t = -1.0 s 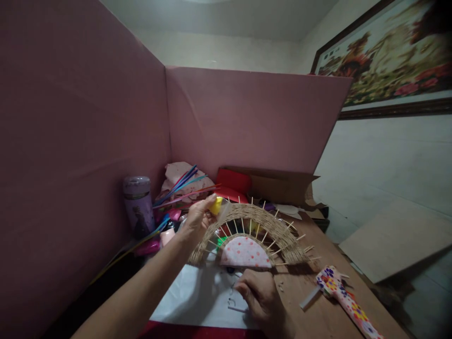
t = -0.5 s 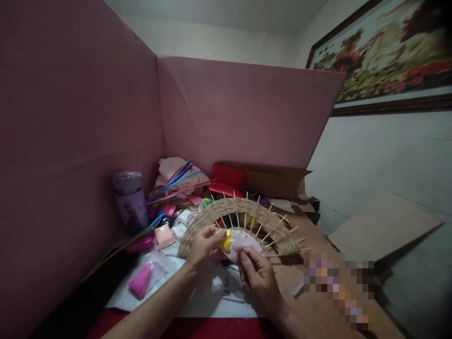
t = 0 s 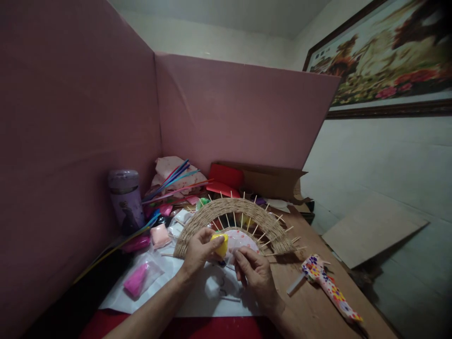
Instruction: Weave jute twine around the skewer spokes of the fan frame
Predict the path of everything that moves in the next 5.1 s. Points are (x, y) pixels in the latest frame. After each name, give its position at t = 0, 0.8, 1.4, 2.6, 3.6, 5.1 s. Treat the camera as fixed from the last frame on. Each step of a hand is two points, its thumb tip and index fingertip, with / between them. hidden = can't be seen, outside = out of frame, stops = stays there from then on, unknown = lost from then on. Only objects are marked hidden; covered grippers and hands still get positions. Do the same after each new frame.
yellow clay in clear plastic bag: (221, 246) (223, 246) (221, 243) (232, 243) (235, 245) (222, 258)
left hand: (224, 236)/(217, 239) (224, 237)/(217, 238) (222, 236)/(216, 238) (235, 255)/(231, 267) (232, 256)/(231, 267) (223, 240)/(219, 247)
right hand: (236, 253)/(234, 267) (235, 255)/(232, 265) (237, 253)/(233, 265) (238, 262)/(233, 265) (245, 253)/(244, 256) (230, 264)/(223, 259)

